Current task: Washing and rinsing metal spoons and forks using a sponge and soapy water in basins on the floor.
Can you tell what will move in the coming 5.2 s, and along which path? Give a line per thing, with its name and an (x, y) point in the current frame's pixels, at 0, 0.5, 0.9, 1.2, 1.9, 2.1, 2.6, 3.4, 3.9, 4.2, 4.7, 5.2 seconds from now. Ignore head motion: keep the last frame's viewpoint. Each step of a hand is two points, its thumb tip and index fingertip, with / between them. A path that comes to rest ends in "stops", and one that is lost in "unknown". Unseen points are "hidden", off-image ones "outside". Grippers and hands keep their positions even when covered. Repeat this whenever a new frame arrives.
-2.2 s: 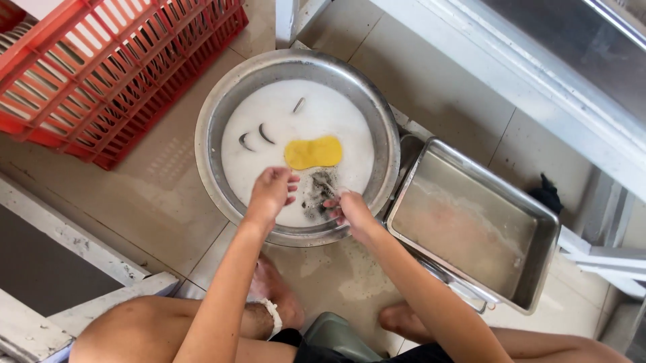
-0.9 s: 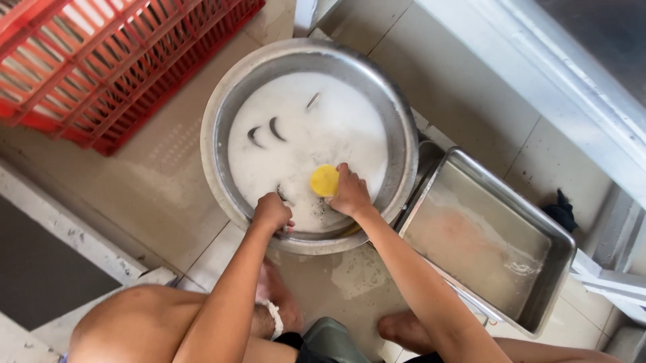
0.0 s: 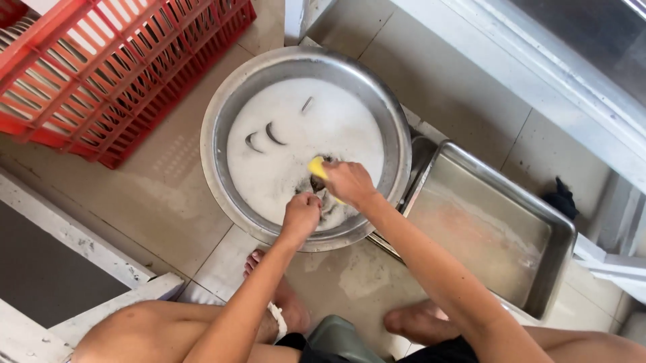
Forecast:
yellow sponge: (320, 169) (316, 171) (323, 177) (356, 173) (323, 168) (324, 167) (322, 163) (322, 179) (306, 173) (302, 169) (323, 156) (309, 166)
metal spoon: (315, 191) (315, 189) (314, 188) (321, 199) (319, 191) (316, 189) (302, 172) (318, 196) (309, 184) (305, 180) (322, 181) (309, 174)
left hand: (314, 201)/(324, 209) (312, 197)/(323, 205) (311, 201)/(320, 210) (316, 210)/(326, 221) (316, 198)/(320, 207) (315, 196)/(319, 208) (302, 184)/(313, 191) (323, 197)/(330, 211) (310, 194)/(319, 202) (307, 195)/(316, 198) (317, 184)/(323, 201) (306, 184)/(315, 198)
right hand: (327, 179)/(326, 172) (325, 179)/(328, 182) (326, 187)/(329, 175) (349, 167)/(354, 166) (319, 169)/(331, 173) (318, 167)/(331, 171) (325, 161)/(318, 155) (321, 161)/(322, 164) (309, 162)/(311, 172) (308, 159)/(307, 164) (337, 139)/(327, 148) (306, 153)/(307, 160)

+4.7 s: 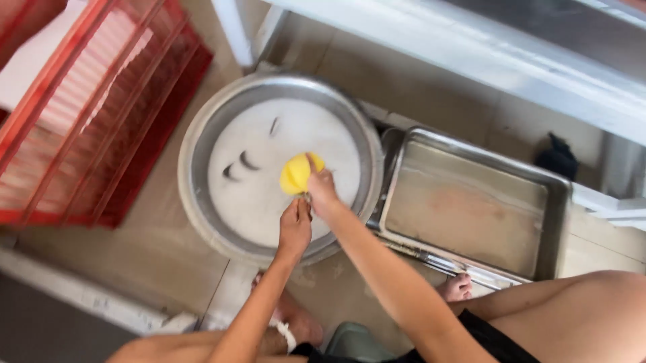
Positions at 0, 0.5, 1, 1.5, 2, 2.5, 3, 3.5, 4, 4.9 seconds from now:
yellow sponge: (300, 172) (288, 185) (294, 175) (285, 185) (296, 176) (294, 185) (303, 179) (307, 195) stops
metal spoon: (305, 196) (292, 192) (296, 199) (288, 206) (291, 201) (296, 205) (296, 208) (312, 197) (417, 209) (423, 217)
left hand: (300, 200)/(310, 214) (291, 202)/(303, 213) (295, 205)/(305, 221) (288, 212)/(300, 226) (289, 208)/(298, 215) (293, 210)/(303, 220) (291, 218)/(300, 229) (309, 208)/(317, 216) (408, 208)/(401, 210) (415, 221)/(422, 233)
right hand: (308, 153)/(303, 164) (280, 174)/(286, 180) (293, 158)/(294, 173) (280, 170)/(283, 186) (293, 160)/(299, 175) (289, 187)/(297, 179) (305, 186)/(309, 173) (337, 194)/(338, 171) (431, 213)/(434, 206) (433, 200)/(428, 205)

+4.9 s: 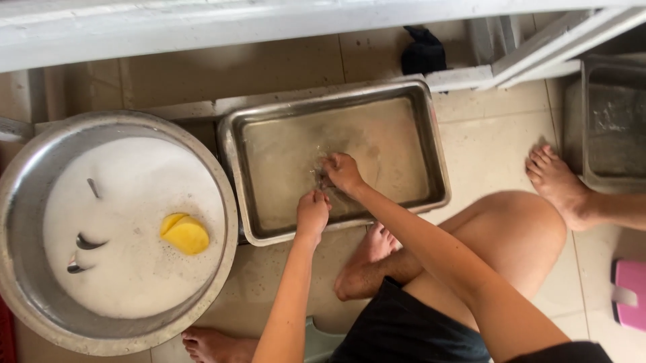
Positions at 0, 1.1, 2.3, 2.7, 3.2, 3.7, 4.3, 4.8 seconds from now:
metal spoon: (322, 185) (320, 183) (316, 180) (308, 180) (306, 182) (305, 186) (314, 182) (315, 184)
left hand: (317, 193)/(328, 201) (316, 188)/(318, 196) (314, 185)/(322, 192) (309, 188)/(318, 192) (306, 187)/(316, 194) (305, 190)/(315, 195) (314, 189)/(323, 195) (316, 193)/(328, 199)
right hand: (321, 164)/(322, 168) (312, 172)/(311, 173) (302, 162)/(305, 157) (299, 170)/(302, 170) (296, 170)/(298, 176) (293, 172)/(295, 179) (313, 158)/(315, 171) (313, 163)/(318, 178)

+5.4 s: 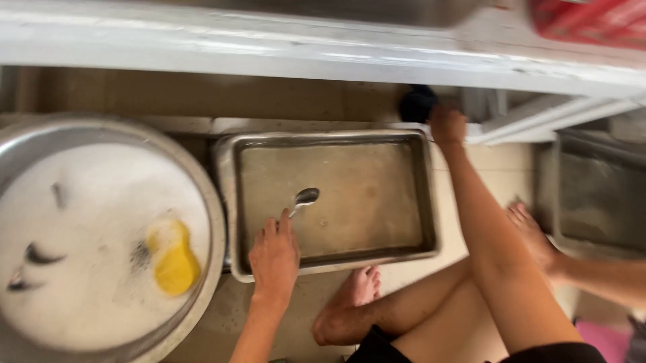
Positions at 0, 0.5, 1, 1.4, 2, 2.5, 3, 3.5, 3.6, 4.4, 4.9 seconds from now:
metal spoon: (295, 209) (275, 206) (277, 219) (291, 220) (312, 258) (316, 235) (324, 234) (313, 246) (315, 243) (296, 247) (315, 235)
black cloth: (418, 105) (419, 121) (433, 125) (439, 115) (319, 229) (356, 174) (351, 181) (319, 212) (337, 190) (473, 139) (444, 150)
left hand: (287, 233)/(283, 211) (271, 231)/(273, 218) (277, 236)/(290, 231) (290, 241)/(304, 232) (312, 259)/(330, 262) (317, 254)/(330, 247) (323, 255)/(341, 254) (310, 263)/(330, 257) (311, 264)/(330, 258) (295, 269)/(307, 256) (319, 259)/(328, 248)
right hand: (437, 117)/(442, 117) (424, 130)/(420, 130) (432, 114)/(454, 113) (459, 104)/(456, 105) (330, 241)/(318, 222) (354, 185)/(357, 151) (357, 154)/(346, 158) (340, 224)/(317, 205) (345, 205)/(336, 181) (471, 130)/(476, 126) (447, 157)/(460, 153)

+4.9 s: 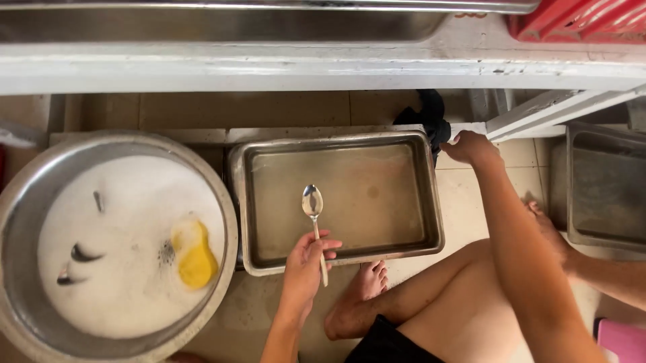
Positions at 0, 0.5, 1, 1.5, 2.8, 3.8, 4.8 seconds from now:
yellow sponge: (194, 255) (194, 255) (194, 255) (194, 255) (194, 255) (229, 213) (203, 245)
metal spoon: (316, 226) (353, 221) hidden hidden hidden hidden hidden
metal spoon: hidden hidden hidden hidden (194, 263) (174, 264) (199, 268)
left hand: (320, 248)/(329, 238) (347, 267)/(348, 252) (264, 287)/(268, 272) outside/(72, 337) (63, 331)/(83, 309) (181, 279)/(193, 266) (200, 280)/(216, 277)
right hand: (442, 149)/(456, 144) (352, 225)/(347, 228) outside unknown

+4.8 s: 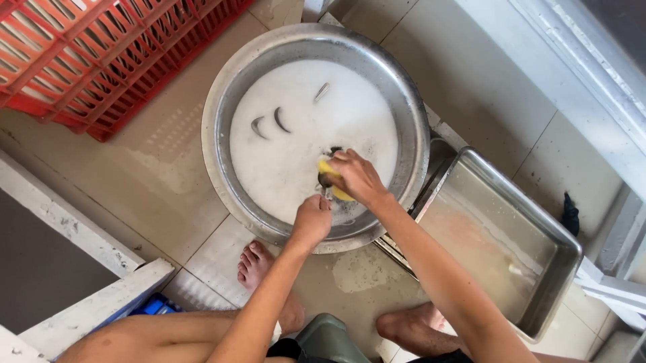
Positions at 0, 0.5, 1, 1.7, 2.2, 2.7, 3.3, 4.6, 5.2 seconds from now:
yellow sponge: (333, 176) (339, 172) (342, 165) (327, 169) (320, 164) (337, 160) (321, 171) (315, 162) (329, 156)
metal spoon: (326, 192) (324, 189) (328, 184) (331, 195) (324, 191) (337, 194) (305, 179) (301, 174) (317, 177)
left hand: (321, 201)/(330, 209) (318, 196)/(329, 203) (326, 199)/(327, 205) (333, 208)/(337, 208) (322, 200)/(329, 199) (335, 206)/(341, 212) (310, 192)/(319, 196) (306, 188)/(321, 190) (319, 187)/(324, 198)
right hand: (324, 176)/(326, 172) (332, 161)/(333, 158) (345, 141)/(336, 147) (316, 157)/(328, 166) (308, 158)/(314, 160) (322, 159)/(327, 160) (330, 161)/(322, 157) (316, 145)/(317, 147) (318, 177)/(326, 153)

